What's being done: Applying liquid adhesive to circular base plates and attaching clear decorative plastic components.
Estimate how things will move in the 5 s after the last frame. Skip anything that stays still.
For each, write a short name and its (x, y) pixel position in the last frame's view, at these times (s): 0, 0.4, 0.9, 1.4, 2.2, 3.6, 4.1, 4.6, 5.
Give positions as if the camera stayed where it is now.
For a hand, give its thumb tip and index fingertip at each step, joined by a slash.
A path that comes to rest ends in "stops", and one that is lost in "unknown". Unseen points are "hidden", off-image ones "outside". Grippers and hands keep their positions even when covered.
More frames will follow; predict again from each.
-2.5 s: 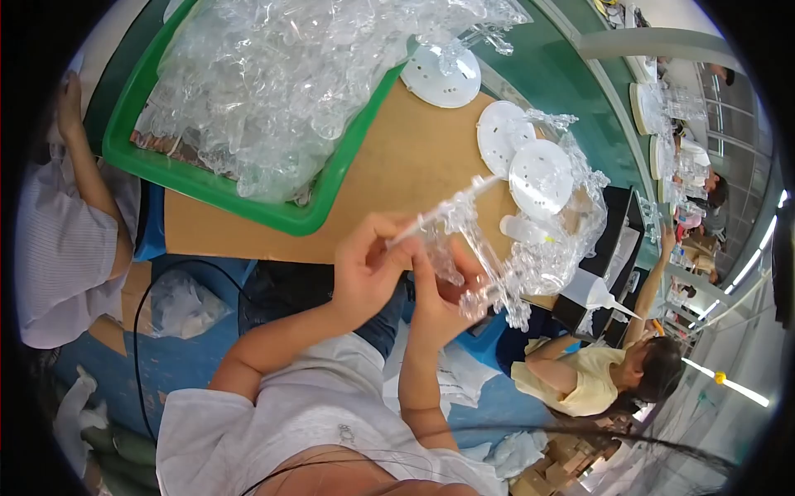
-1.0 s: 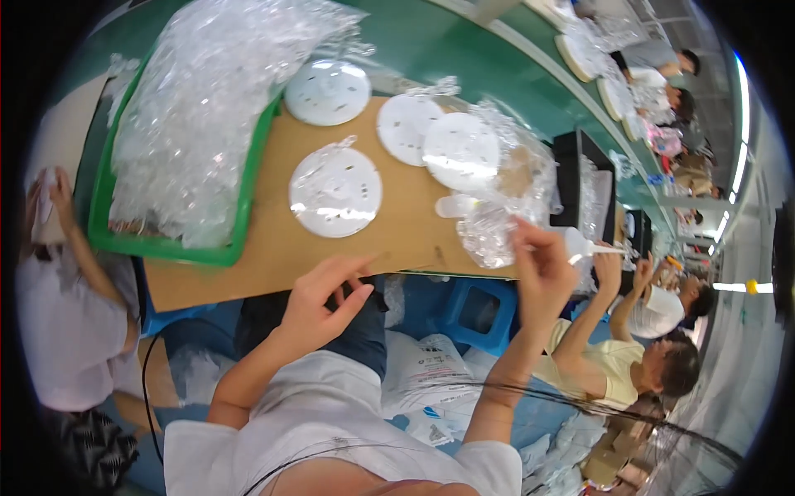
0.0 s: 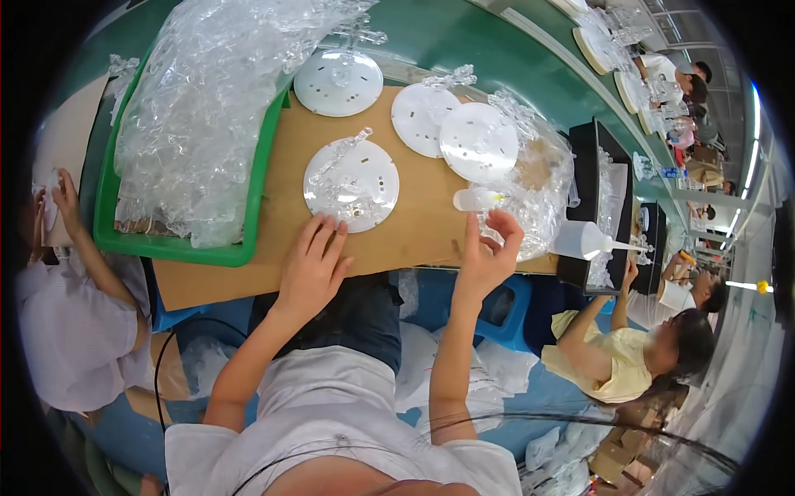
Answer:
white round base plate with clear cross: (352, 185) (352, 185) (359, 182) (359, 181) (361, 180) (375, 190) (374, 190) (375, 190) (387, 190)
small glue bottle with yellow tip: (476, 200) (467, 225) (401, 258) (396, 262) (389, 269) (405, 267) (398, 275) (397, 277) (408, 274)
left hand: (345, 259)/(347, 225) (362, 261)/(366, 224) (366, 264)/(366, 223) (364, 267)/(364, 223) (358, 273)/(363, 226) (349, 268)/(356, 231) (360, 265)/(362, 228) (372, 269)/(370, 229) (364, 267)/(373, 236)
right hand: (455, 214)/(477, 205) (456, 224)/(481, 218) (390, 263)/(407, 251) unknown

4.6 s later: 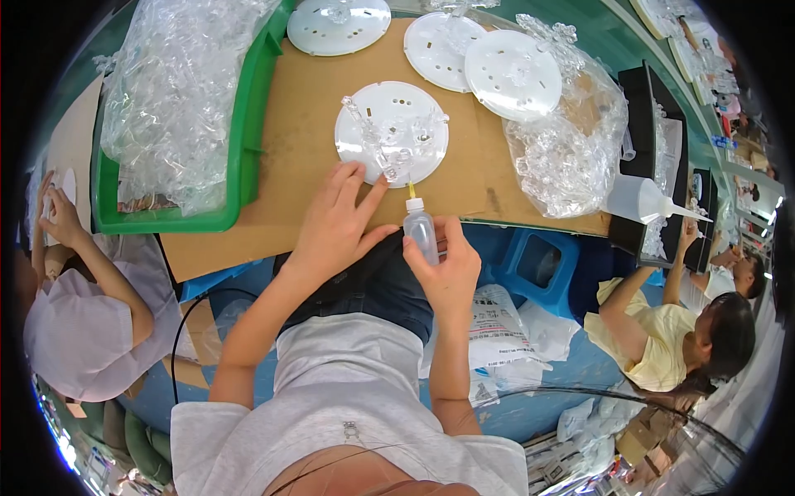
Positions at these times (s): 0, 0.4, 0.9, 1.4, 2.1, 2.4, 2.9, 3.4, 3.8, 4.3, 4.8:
white round base plate with clear cross: (391, 134) (403, 133) (400, 143) (402, 142) (402, 142) (401, 142) (401, 142) (401, 142) (382, 128) outside outside
small glue bottle with yellow tip: (420, 233) (434, 230) (433, 237) (435, 235) (447, 235) (489, 189) (517, 145) (511, 149) stops
left hand: (391, 225)/(386, 179) (382, 223)/(389, 187) (398, 242)/(408, 212) (394, 240)/(405, 212) (394, 236)/(406, 213) (387, 236)/(402, 214) (353, 221)/(367, 198) (337, 214)/(352, 191) (325, 194)/(337, 173) (328, 203)/(338, 180) (330, 223)/(340, 198)
right hand: (409, 238)/(430, 228) (424, 233)/(441, 226) (420, 240)/(439, 233) (424, 239)/(441, 231) (437, 239)/(455, 230) (471, 195)/(498, 179) (502, 151)/(533, 146) (498, 199)/(537, 171) (444, 161)/(446, 127) outside outside

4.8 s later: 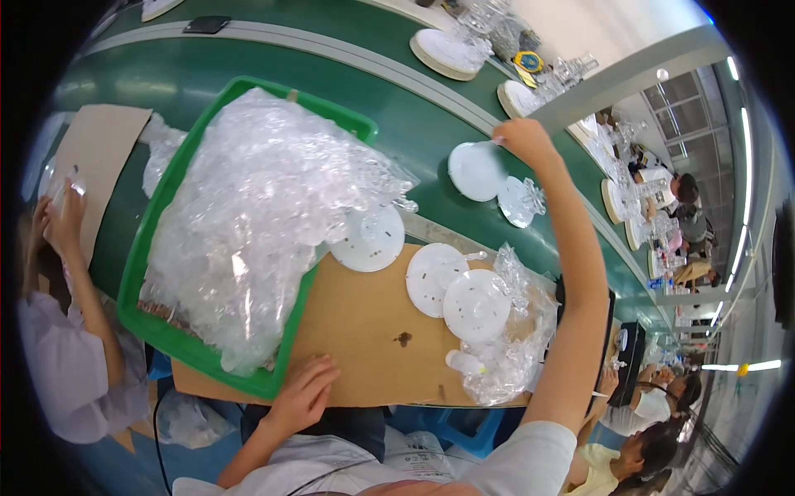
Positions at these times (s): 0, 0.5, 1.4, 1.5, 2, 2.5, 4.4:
white round base plate with clear cross: (478, 170) (368, 377) (356, 357) (359, 352) (369, 366) (384, 374) (352, 324)
clear plastic figurine: hidden hidden (391, 390) (390, 382) (394, 390) (399, 406) (332, 338)
left hand: (325, 393)/(337, 378) (213, 309)/(205, 281) (347, 387)/(333, 360) (339, 357)/(322, 328) (355, 390)/(349, 361) (369, 423)/(372, 392) (312, 380)/(297, 382)
right hand: (506, 142)/(496, 134) (497, 318)/(487, 309) (389, 393)/(396, 381) (381, 383)/(394, 373) (385, 397)/(399, 376) (389, 414)/(409, 394) (519, 333)/(522, 324)

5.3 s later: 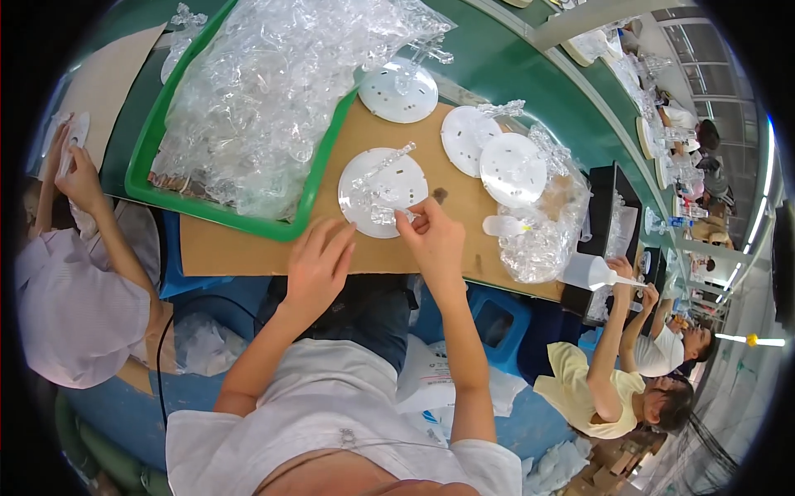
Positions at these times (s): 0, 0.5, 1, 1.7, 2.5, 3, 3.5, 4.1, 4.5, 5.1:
small glue bottle with yellow tip: (503, 226) (503, 226) (503, 226) (424, 270) (404, 280) (427, 274) (427, 272) (419, 276) (417, 276) (431, 279)
white round base plate with clear cross: (383, 192) (384, 194) (386, 193) (392, 194) (391, 194) (404, 196) (416, 196) (413, 195) (413, 195) (421, 197)
left hand: (347, 247)/(353, 226) (356, 252)/(367, 223) (377, 261)/(387, 225) (383, 261)/(396, 228) (382, 261)/(395, 227) (394, 269)/(406, 238) (367, 252)/(387, 225) (385, 255)/(399, 225) (389, 259)/(401, 226) (403, 276)/(412, 242)
right hand: (399, 217)/(412, 217) (394, 222)/(412, 216) (485, 234)/(514, 233) (414, 271)/(436, 261) (392, 280)/(413, 271) (416, 275)/(436, 265) (416, 273)/(436, 265) (410, 278)/(428, 269) (407, 278)/(426, 269) (423, 279)/(440, 271)

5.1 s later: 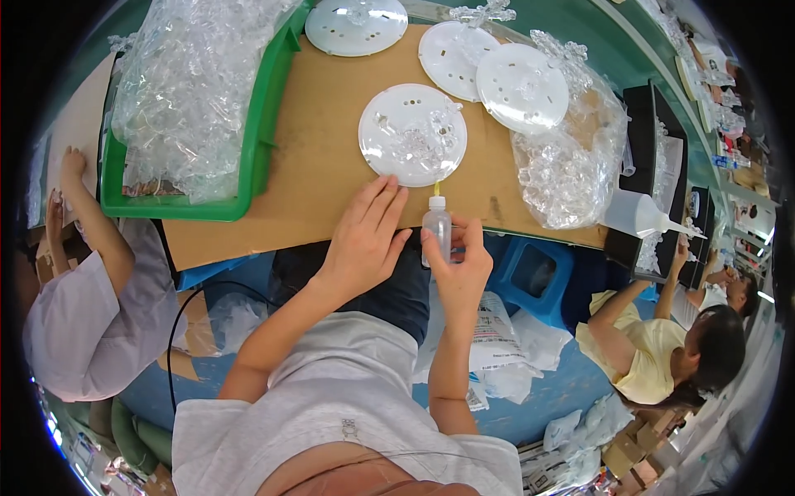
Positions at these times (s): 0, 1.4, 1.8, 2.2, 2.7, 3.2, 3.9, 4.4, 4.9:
small glue bottle with yellow tip: (437, 231) (509, 179) (519, 161) stops
white round base plate with clear cross: (412, 135) (411, 136) (411, 136) (411, 136) outside outside stops
white round base plate with clear cross: hidden hidden outside outside outside outside (367, 140) (379, 135) (379, 135)
left hand: (403, 231)/(407, 189) (370, 192)/(363, 153) (354, 192)/(359, 164) (339, 182)/(344, 158) (335, 186)/(341, 167) (340, 195)/(342, 173) (230, 97)/(213, 104) (170, 147)/(155, 137) (365, 189)/(338, 140)
right hand: (428, 232)/(449, 220) (489, 185)/(525, 173) (499, 163)/(539, 159) (438, 179)/(470, 139) outside outside (424, 93)/(403, 71) (453, 153)/(440, 110) (420, 191)/(424, 163)

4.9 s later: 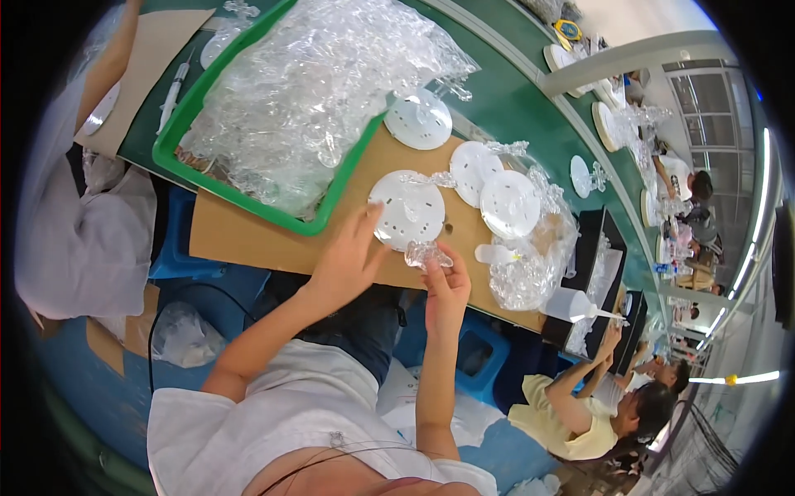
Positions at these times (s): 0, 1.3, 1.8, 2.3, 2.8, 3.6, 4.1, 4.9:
white round base plate with clear cross: (406, 210) (446, 240) (443, 238) (443, 238) (395, 204) stops
clear plastic figurine: (426, 255) (462, 266) (461, 266) (457, 266) (378, 203) stops
small clear plastic ornament: hidden hidden hidden hidden hidden (569, 268) (404, 262) (396, 230)
left hand: (385, 249)/(382, 206) (427, 275)/(434, 238) (426, 281)/(433, 243) (420, 275)/(428, 241) (357, 233)/(343, 221) (342, 258)/(342, 252) (394, 270)/(399, 240) (360, 261)/(372, 237)
right hand: (427, 261)/(431, 242) (449, 279)/(477, 260) (450, 277)/(476, 262) (441, 268)/(467, 254) (367, 217)/(386, 199) (571, 268)/(572, 266) (420, 278)/(431, 255) (404, 236)/(411, 231)

